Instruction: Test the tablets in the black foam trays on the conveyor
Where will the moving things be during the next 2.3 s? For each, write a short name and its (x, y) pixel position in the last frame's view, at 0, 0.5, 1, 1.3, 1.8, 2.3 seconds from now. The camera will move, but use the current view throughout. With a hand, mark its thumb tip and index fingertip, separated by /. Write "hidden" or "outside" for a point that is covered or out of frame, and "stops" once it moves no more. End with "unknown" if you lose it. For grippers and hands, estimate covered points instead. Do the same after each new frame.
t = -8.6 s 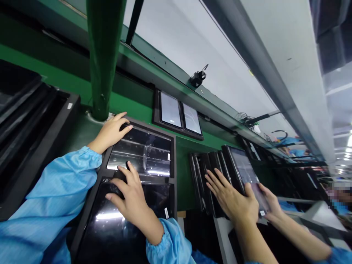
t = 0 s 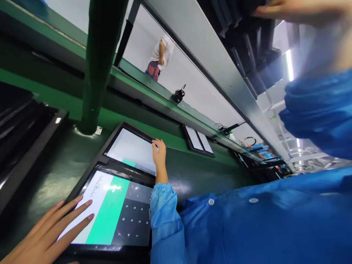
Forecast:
right hand: (153, 143)/(151, 141) (152, 146)/(152, 142) (148, 146)/(148, 142) (149, 148)/(151, 142) (151, 149)/(152, 143) (161, 152)/(165, 148)

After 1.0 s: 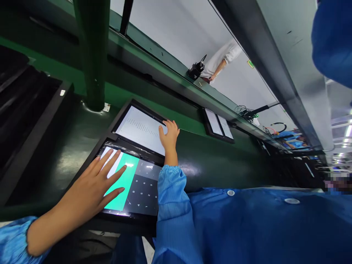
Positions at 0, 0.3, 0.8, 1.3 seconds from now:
right hand: (160, 127)/(161, 123) (161, 128)/(163, 123) (163, 129)/(165, 124) (174, 134)/(179, 130)

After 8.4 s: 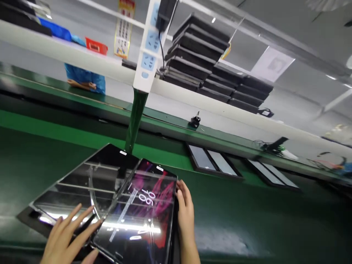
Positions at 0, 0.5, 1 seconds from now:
right hand: (180, 190)/(179, 181) (178, 205)/(171, 193) (182, 208)/(180, 195)

